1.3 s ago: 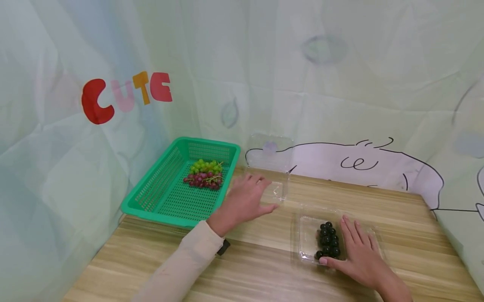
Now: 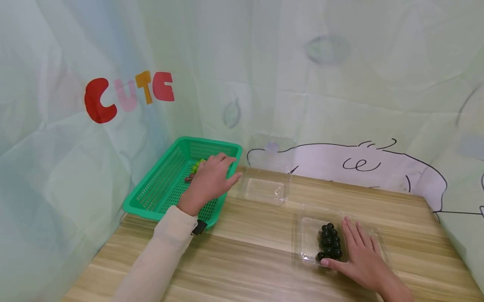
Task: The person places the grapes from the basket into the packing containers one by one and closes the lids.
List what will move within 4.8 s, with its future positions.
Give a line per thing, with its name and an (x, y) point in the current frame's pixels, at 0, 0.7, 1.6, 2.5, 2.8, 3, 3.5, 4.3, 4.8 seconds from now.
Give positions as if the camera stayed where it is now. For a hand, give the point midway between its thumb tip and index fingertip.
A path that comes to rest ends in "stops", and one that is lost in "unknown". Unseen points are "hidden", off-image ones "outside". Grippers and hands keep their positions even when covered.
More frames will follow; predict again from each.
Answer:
left hand: (230, 168) (220, 160) (212, 159) (208, 165) (206, 170) (206, 171) (207, 173) (210, 178) (209, 180)

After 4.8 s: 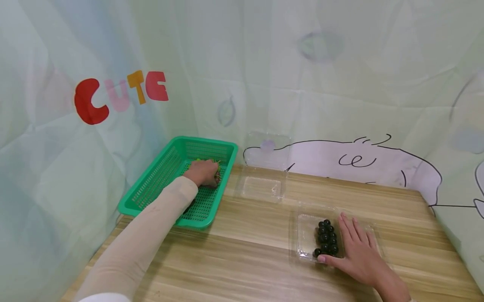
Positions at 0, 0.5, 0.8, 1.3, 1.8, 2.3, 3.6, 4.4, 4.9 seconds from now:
bunch of red grapes: (216, 179) (216, 179) (216, 179) (205, 182) (203, 182) (201, 183) (196, 181) (202, 172) (205, 165)
left hand: (205, 179) (204, 185) (205, 186) (201, 180) (200, 179) (198, 176) (191, 170) (194, 160) (197, 154)

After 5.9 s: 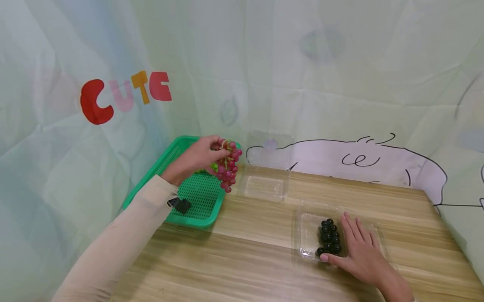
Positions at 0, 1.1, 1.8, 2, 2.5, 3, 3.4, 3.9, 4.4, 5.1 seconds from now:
bunch of red grapes: (228, 165) (247, 182) (256, 189) (257, 191) (266, 195) (279, 199) (287, 201) (293, 204) (299, 207) (306, 212)
left hand: (220, 153) (240, 167) (248, 174) (250, 175) (260, 179) (271, 185) (280, 186) (286, 189) (292, 192) (298, 197)

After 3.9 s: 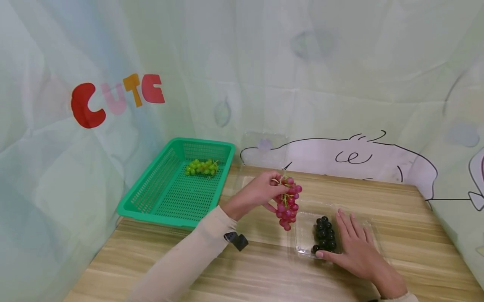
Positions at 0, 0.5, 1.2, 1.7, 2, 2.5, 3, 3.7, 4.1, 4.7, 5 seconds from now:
bunch of red grapes: (287, 202) (293, 206) (300, 210) (303, 212) (305, 214) (307, 219) (308, 225) (308, 228) stops
left hand: (280, 187) (286, 191) (292, 196) (296, 198) (296, 200) (297, 205) (299, 212) stops

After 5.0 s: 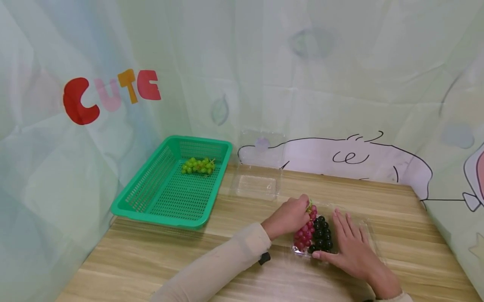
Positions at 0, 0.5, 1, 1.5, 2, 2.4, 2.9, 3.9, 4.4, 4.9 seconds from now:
left hand: (297, 211) (297, 212) (297, 213) (298, 213) (298, 211) (298, 211) (296, 218) (293, 216) (286, 211) (283, 210)

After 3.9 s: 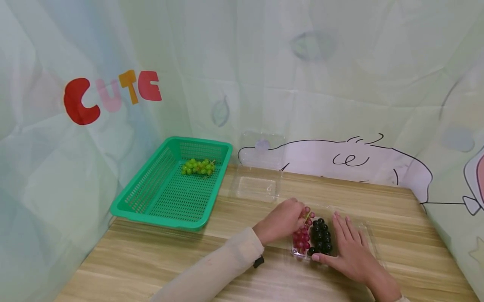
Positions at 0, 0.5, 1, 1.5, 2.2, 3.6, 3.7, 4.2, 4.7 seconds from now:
left hand: (293, 217) (286, 212) (282, 211) (281, 228) (284, 246) stops

